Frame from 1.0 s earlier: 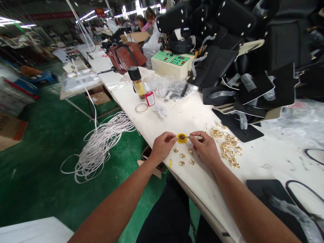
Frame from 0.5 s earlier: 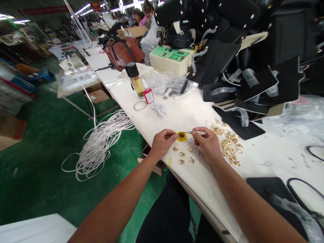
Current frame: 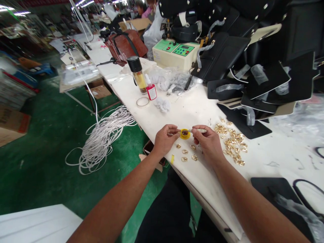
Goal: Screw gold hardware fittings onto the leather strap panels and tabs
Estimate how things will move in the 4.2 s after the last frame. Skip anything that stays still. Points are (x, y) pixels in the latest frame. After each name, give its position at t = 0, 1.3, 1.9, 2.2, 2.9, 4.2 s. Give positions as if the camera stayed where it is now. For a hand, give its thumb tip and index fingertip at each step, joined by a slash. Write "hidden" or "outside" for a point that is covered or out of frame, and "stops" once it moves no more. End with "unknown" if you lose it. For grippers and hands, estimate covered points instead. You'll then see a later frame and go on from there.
small white-handled pointed tool: (196, 130) (198, 132) (228, 125) (234, 123) (224, 125) (200, 137)
gold ring fitting: hidden hidden hidden hidden (192, 125) (185, 135)
left hand: (180, 134)/(177, 129) (180, 134)/(177, 127) (175, 138)/(178, 132) (203, 130)/(204, 127) (193, 125)/(192, 123) (187, 138)/(186, 134)
right hand: (192, 129)/(192, 129) (193, 131)/(194, 131) (226, 121)/(224, 122) (233, 119)/(230, 121) (222, 122)/(220, 123) (195, 135)/(195, 135)

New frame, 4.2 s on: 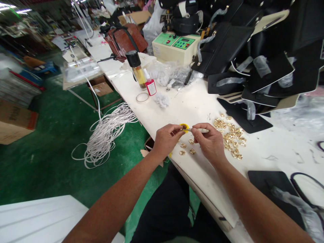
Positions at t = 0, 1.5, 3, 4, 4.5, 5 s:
small white-handled pointed tool: (196, 130) (250, 116) (194, 128) stops
gold ring fitting: (183, 130) (176, 138) (173, 133) (173, 133) hidden hidden
left hand: (185, 132)/(183, 128) (175, 139)/(175, 137) (175, 124)/(176, 122) (177, 125)/(177, 123) stops
right hand: (192, 129)/(193, 129) (245, 110)/(242, 111) (190, 128)/(190, 127) (189, 127)/(190, 128) (189, 124)/(189, 124) (188, 125)/(188, 124)

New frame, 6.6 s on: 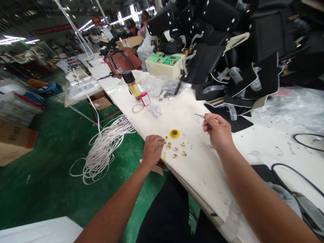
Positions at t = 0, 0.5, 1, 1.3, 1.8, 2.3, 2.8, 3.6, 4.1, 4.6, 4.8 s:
small white-handled pointed tool: (207, 118) (230, 111) (219, 113) (203, 118) (189, 129) (188, 130) (187, 131) (188, 131) (190, 129) (211, 116) (220, 111)
gold ring fitting: hidden hidden (205, 124) (190, 125) (175, 130) (174, 131) (175, 131) (175, 132) (177, 132) (191, 146) hidden
left hand: (162, 142)/(164, 141) (196, 132)/(197, 128) (203, 124)/(203, 125) (191, 126)/(190, 125) (177, 131)/(176, 129) (176, 132)/(175, 131) (177, 133)/(175, 132) (176, 134)/(175, 131) (177, 133)/(177, 131) (188, 148)/(190, 147) (192, 151)/(193, 152)
right hand: (205, 116)/(206, 117) (227, 105)/(226, 107) (219, 110)/(217, 111) (204, 116)/(202, 118) (186, 127)/(187, 128) (184, 129)/(185, 129) (183, 130)/(184, 130) (183, 130)/(184, 132) (186, 128)/(187, 129) (210, 112)/(210, 115) (219, 108)/(220, 111)

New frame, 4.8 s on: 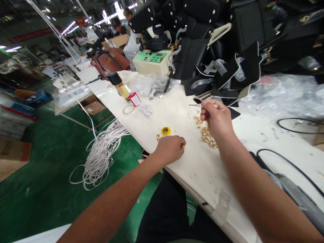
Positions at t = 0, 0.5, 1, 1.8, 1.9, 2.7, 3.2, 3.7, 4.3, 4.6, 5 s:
small white-handled pointed tool: (202, 105) (208, 102) (203, 104) (173, 126) (173, 126) (173, 127) (174, 126) (177, 122) (170, 126) (169, 126) (172, 124)
gold ring fitting: hidden hidden (188, 131) (166, 136) (167, 136) (167, 137) (166, 135) (164, 133) (162, 131) stops
left hand: (182, 147)/(184, 147) (203, 141)/(204, 141) (188, 133)/(189, 133) (165, 138)/(167, 138) (166, 138)/(168, 137) (166, 140)/(168, 139) (165, 137)/(167, 137) (164, 135)/(165, 134) (161, 132)/(164, 132) stops
right hand: (201, 102)/(203, 104) (207, 98)/(207, 101) (197, 104)/(200, 102) (167, 124)/(173, 127) (167, 124)/(173, 127) (167, 126)/(172, 128) (166, 123)/(174, 128) (173, 117)/(177, 122) (171, 121)/(173, 125) (171, 121)/(173, 125) (174, 119)/(177, 123)

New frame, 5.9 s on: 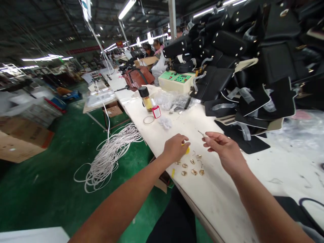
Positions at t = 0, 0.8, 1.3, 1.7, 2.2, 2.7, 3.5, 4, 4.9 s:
small white-handled pointed tool: (207, 137) (175, 125) (184, 125) (175, 123) (178, 120) stops
black leather panel with wrapped handle: (293, 215) (293, 215) (293, 215) (293, 215) (293, 215) outside outside outside outside
gold ring fitting: (201, 172) (201, 172) (201, 172) (201, 172) (201, 172) (201, 172) (201, 172) (205, 171) outside
left hand: (188, 143)/(188, 140) (169, 124)/(170, 125) (169, 124)/(169, 125) (167, 124)/(165, 123) (162, 120)/(160, 122) outside outside/(251, 238) outside outside
right hand: (205, 137)/(205, 134) (173, 126)/(173, 126) (181, 125)/(180, 125) (173, 125)/(173, 123) (276, 167)/(271, 166) outside outside/(308, 236) (208, 170)/(206, 167) outside

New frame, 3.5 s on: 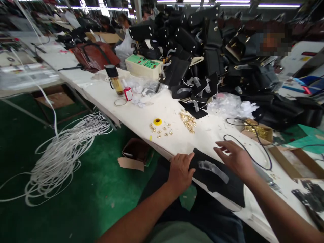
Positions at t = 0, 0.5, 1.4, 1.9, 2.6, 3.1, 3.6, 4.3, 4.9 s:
black leather panel with wrapped handle: (215, 175) (204, 177) (200, 171) (232, 179) (242, 189) (253, 201) (244, 199) (249, 206) (223, 175)
gold ring fitting: (171, 133) (172, 134) (205, 167) (224, 177) (228, 186) (235, 193) (235, 196) hidden hidden
left hand: (194, 169)/(195, 155) (195, 182)/(191, 186) (193, 163)/(191, 159) (224, 180)/(218, 171) (220, 188)/(223, 179) (227, 194)/(230, 186) (229, 201)/(225, 191) (227, 201)/(232, 192) (219, 195)/(220, 172)
right hand: (216, 149)/(215, 145) (174, 133)/(172, 132) (205, 170)/(203, 169) (224, 180)/(222, 177) (227, 192)/(229, 189) (234, 197)/(236, 198) (234, 200)/(235, 200) (230, 199)/(231, 200) (214, 192)/(219, 174)

